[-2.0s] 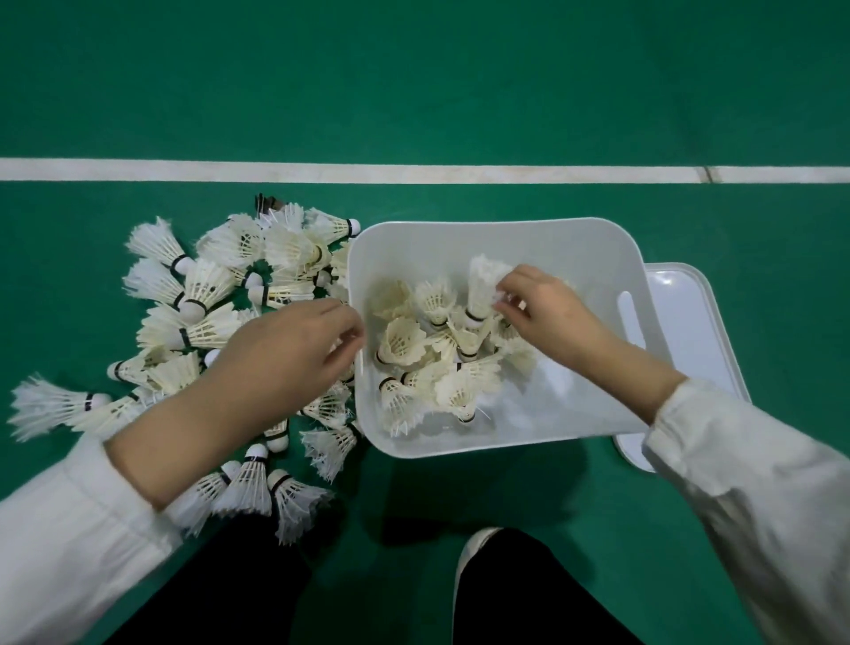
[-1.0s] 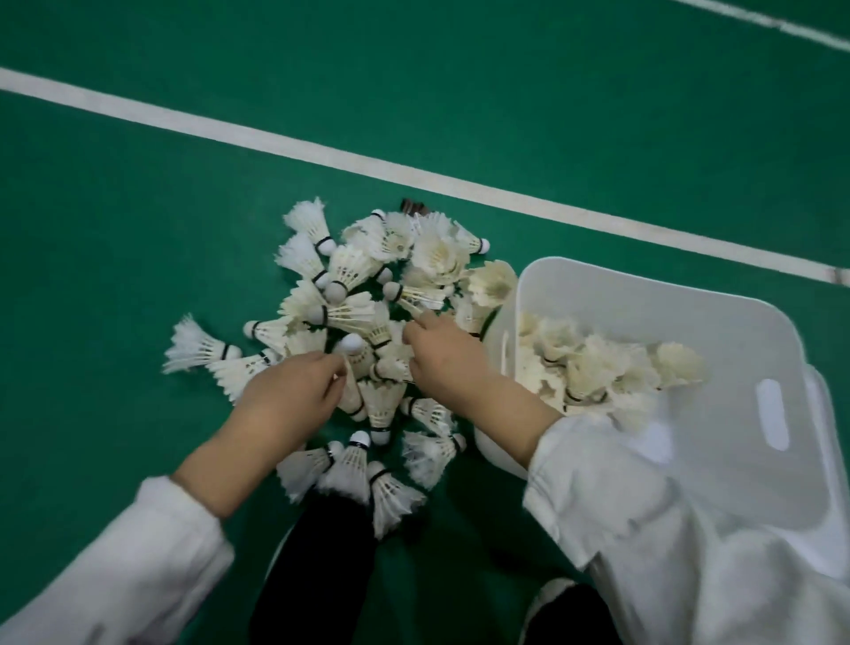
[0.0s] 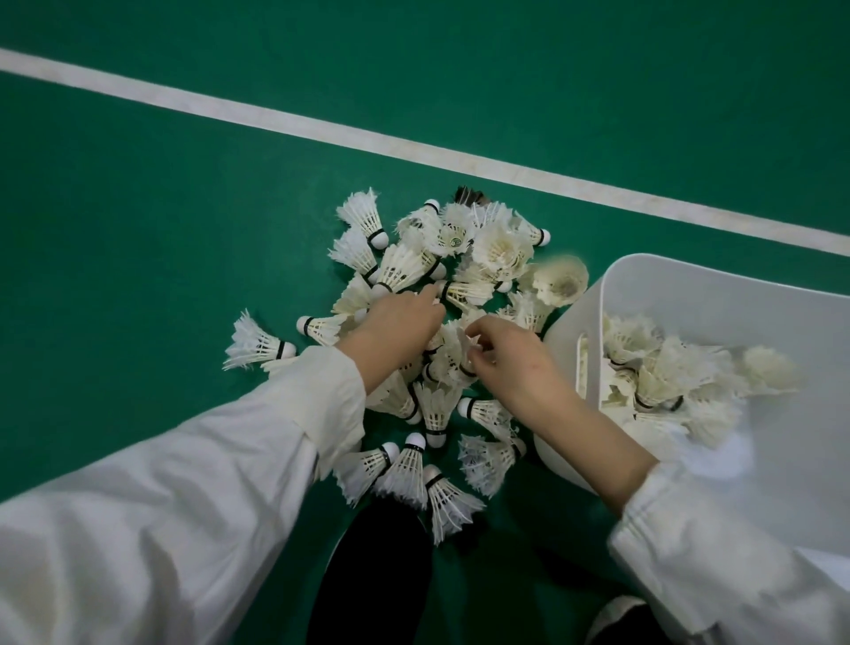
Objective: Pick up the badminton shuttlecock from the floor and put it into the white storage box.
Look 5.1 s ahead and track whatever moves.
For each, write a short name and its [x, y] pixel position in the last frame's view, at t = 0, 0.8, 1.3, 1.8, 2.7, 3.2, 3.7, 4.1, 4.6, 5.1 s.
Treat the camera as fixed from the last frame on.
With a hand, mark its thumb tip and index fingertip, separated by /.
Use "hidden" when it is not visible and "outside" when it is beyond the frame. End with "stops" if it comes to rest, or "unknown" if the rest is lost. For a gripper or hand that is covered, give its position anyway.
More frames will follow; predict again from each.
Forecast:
white feather shuttlecock: [456, 354] [466, 368] [472, 372] [485, 373] [660, 447] [835, 508] [835, 508] [835, 508] [835, 508] hidden
white feather shuttlecock: hidden [358, 309] [363, 348] [358, 320] [676, 327] [699, 343] [686, 378] [683, 402] [697, 448] [631, 448]
white feather shuttlecock: [393, 398] [393, 398] [397, 398] [414, 369] [726, 399] [744, 410] [790, 423] [696, 405] hidden hidden
left hand: [410, 324]/[426, 310] [354, 323]/[358, 314] [370, 418]/[361, 398] [396, 378]/[375, 377] [699, 397]/[672, 381] [725, 413]/[704, 390] [716, 367]/[736, 340] [701, 428]/[689, 418] [704, 451]/[699, 440] [627, 380]/[615, 375]
right hand: [470, 340]/[464, 328] [486, 361]/[480, 362] [485, 378]/[482, 379] [492, 368]/[488, 366] [669, 454]/[648, 447] [721, 439]/[731, 364] [766, 420]/[793, 408] [692, 421]/[717, 435] [737, 460]/[726, 433] [655, 467]/[650, 472]

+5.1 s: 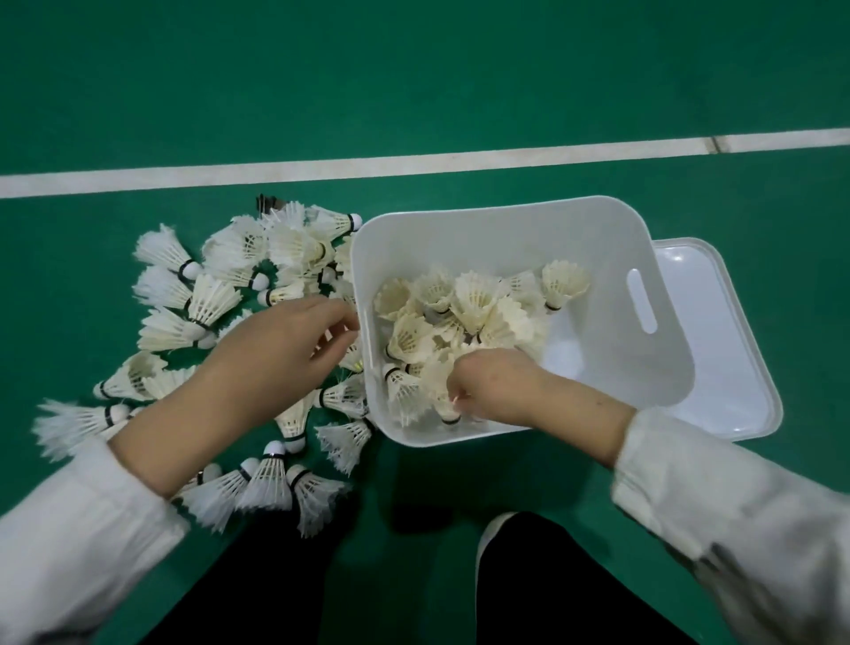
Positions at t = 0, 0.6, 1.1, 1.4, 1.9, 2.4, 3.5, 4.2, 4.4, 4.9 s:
white feather shuttlecock: [296, 373] [296, 373] [278, 371] [282, 358] [279, 356] [270, 355] [424, 297] [412, 392] [410, 396] [410, 386]
white feather shuttlecock: [239, 377] [239, 377] [239, 377] [228, 370] [241, 406] [173, 335] [293, 180] [396, 271] [405, 282] [405, 260]
white feather shuttlecock: [175, 391] [175, 391] [175, 391] [175, 391] [175, 391] [179, 392] [304, 286] [395, 338] [398, 346] [408, 342]
left hand: [356, 331]/[359, 330] [189, 428]/[197, 424] [205, 394]/[207, 350] [211, 383]/[198, 380] [227, 412]/[227, 408] [154, 365]/[172, 350] [297, 247]/[297, 216] [393, 317]/[406, 285] [398, 326]/[410, 297] [407, 300]/[415, 294]
right hand: [457, 395]/[460, 400] [278, 431]/[284, 421] [275, 385]/[293, 368] [280, 366]/[293, 367] [276, 373]/[291, 376] [263, 375]/[279, 375] [437, 302]/[445, 306] [424, 391]/[426, 399] [422, 400]/[431, 408] [407, 350]/[412, 304]

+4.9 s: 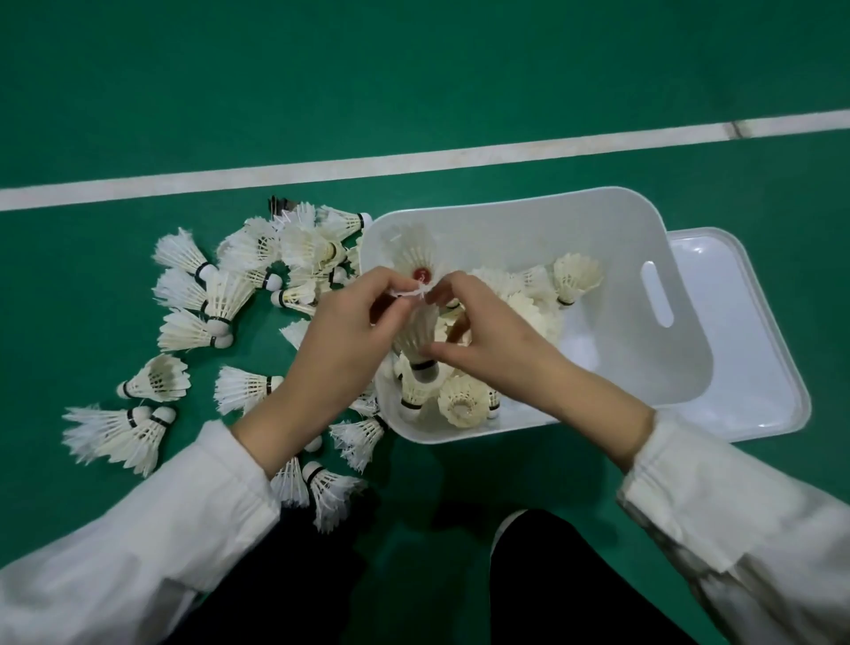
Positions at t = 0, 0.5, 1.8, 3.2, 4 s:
white feather shuttlecock: [414, 257] [382, 234] [447, 315] hidden hidden
white feather shuttlecock: [418, 339] [481, 300] [542, 373] [552, 387] [552, 387]
white feather shuttlecock: [308, 415] [308, 415] hidden [307, 419] [297, 388]
left hand: [416, 297]/[424, 291] [382, 262]/[391, 258] [452, 348]/[449, 344] [227, 439]/[257, 412] [225, 383]/[215, 381]
right hand: [418, 346]/[422, 300] [450, 333]/[481, 302] [556, 373]/[554, 365] [293, 410]/[291, 391] [282, 374]/[288, 386]

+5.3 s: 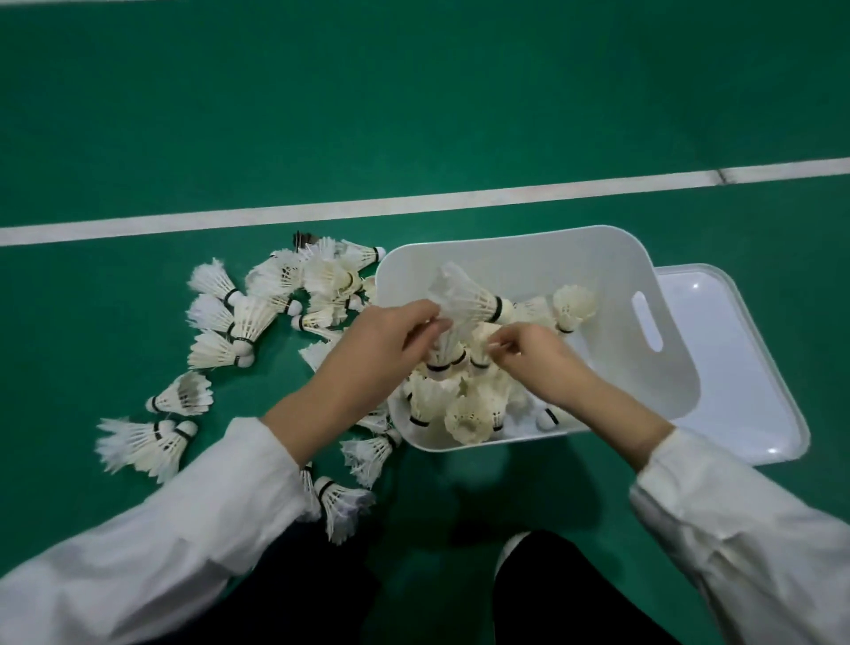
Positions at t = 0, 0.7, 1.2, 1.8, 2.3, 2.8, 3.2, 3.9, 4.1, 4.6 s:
white feather shuttlecock: [445, 346] [488, 347] [518, 396] hidden hidden hidden hidden hidden hidden hidden
white feather shuttlecock: [469, 297] [502, 297] [481, 351] [473, 374] [534, 388] hidden hidden hidden hidden hidden
white feather shuttlecock: [366, 362] [366, 362] [366, 362] [366, 362] [366, 362] [366, 362] [353, 363] [329, 364] [326, 360] [308, 372]
white feather shuttlecock: [322, 361] [322, 361] [322, 361] [322, 361] [322, 361] [322, 361] [322, 361] [324, 392] [299, 396] [252, 393]
left hand: [445, 323]/[436, 336] [474, 314]/[479, 335] [467, 357]/[465, 362] [472, 359]/[468, 364] [437, 367]/[438, 368] [333, 357]/[337, 360] [253, 413]/[257, 408] [310, 383]/[307, 385] [283, 381]/[283, 386] [218, 362]/[204, 357]
right hand: [490, 348]/[482, 346] [469, 373]/[484, 347] [549, 422]/[546, 392] [478, 384]/[478, 347] [547, 396]/[548, 393] [411, 348]/[402, 349] [331, 390]/[324, 369] [338, 371]/[341, 363] [331, 374]/[334, 362] [306, 377]/[312, 369]

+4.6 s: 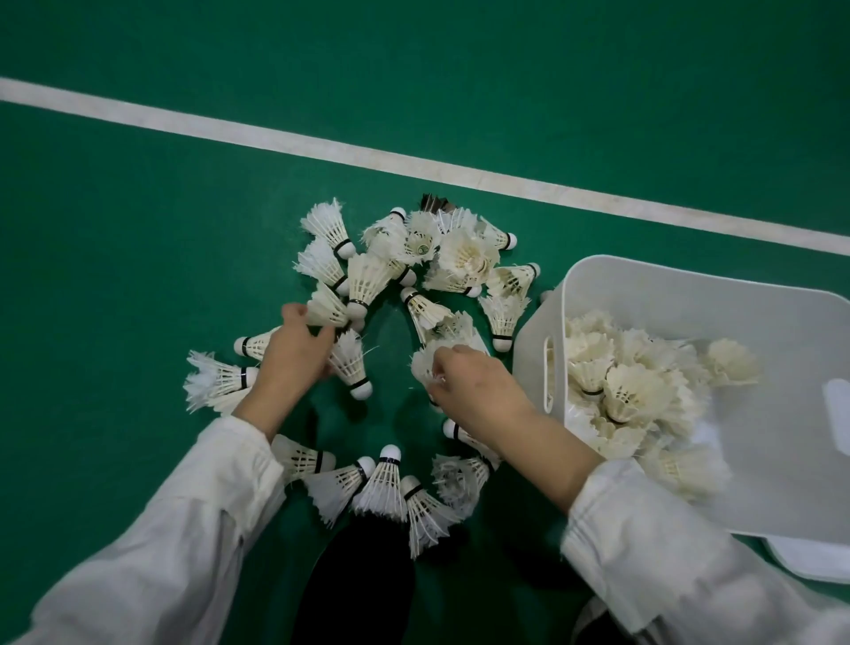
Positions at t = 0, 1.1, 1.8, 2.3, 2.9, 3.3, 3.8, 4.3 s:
white feather shuttlecock: [436, 366] [502, 333] [741, 351] [707, 346] [699, 342] stops
white feather shuttlecock: [349, 363] [345, 345] [669, 401] [664, 416] [681, 456] [658, 378] [668, 398] [765, 394]
white feather shuttlecock: [327, 309] [363, 274] [740, 337] [716, 345] [731, 388] [688, 458] [664, 474] [664, 474]
left hand: [330, 323]/[309, 311] [347, 304]/[337, 305] [718, 359]/[695, 354] [702, 368]/[681, 362] [723, 406]/[710, 403] [687, 420]/[669, 385] [676, 398]/[664, 389] [711, 437]/[711, 405]
right hand: [436, 372]/[438, 363] [533, 356]/[520, 352] [778, 379]/[774, 383] [757, 387]/[763, 358] [721, 412]/[736, 357] [693, 476]/[721, 476] [725, 425]/[720, 392] [786, 415]/[774, 414]

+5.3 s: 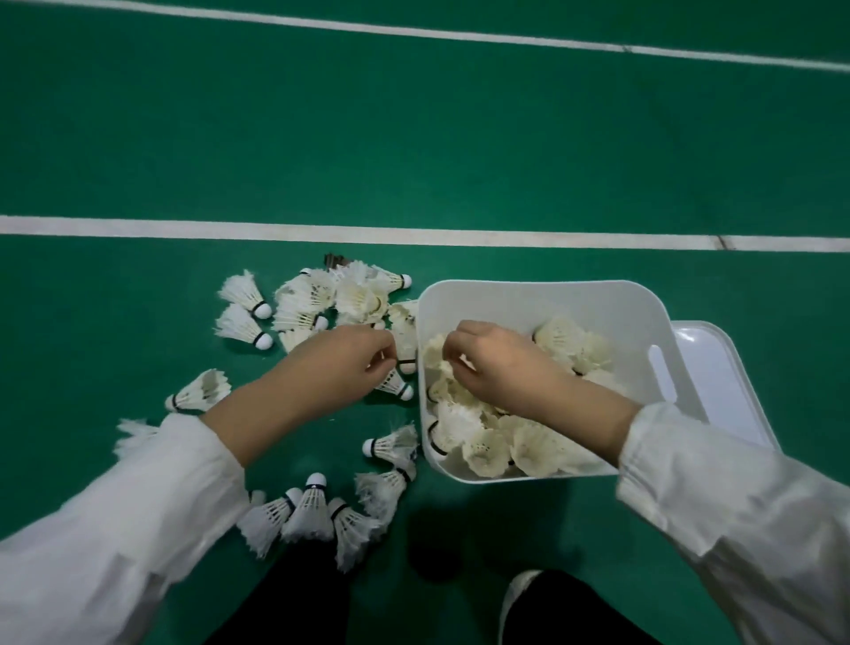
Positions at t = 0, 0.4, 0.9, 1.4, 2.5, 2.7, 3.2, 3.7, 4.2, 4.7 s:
white feather shuttlecock: [360, 298] [360, 298] [349, 302] [347, 320] [342, 336] [428, 292] [590, 394] [609, 389] stops
white feather shuttlecock: [315, 289] [315, 289] [318, 289] [278, 344] [286, 376] [348, 307] [517, 341] [523, 364] [501, 359] [503, 373]
white feather shuttlecock: [309, 512] [309, 512] [309, 512] [309, 512] [309, 415] [361, 345] [514, 379] [524, 400] [562, 381] [541, 405]
left hand: [394, 356]/[390, 362] [286, 363]/[289, 364] [316, 318]/[321, 291] [276, 345]/[274, 339] [306, 393]/[300, 403] [352, 319]/[335, 341] [522, 348]/[494, 368] [528, 355]/[519, 377] [511, 355]/[504, 333] [502, 376]/[497, 375]
right hand: [450, 353]/[445, 350] [350, 338]/[344, 324] [369, 323]/[362, 313] [346, 323]/[349, 331] [342, 359]/[346, 363] [427, 311]/[428, 313] [589, 405]/[593, 417] [524, 410]/[521, 395] [581, 389]/[570, 383] [561, 423]/[540, 408]

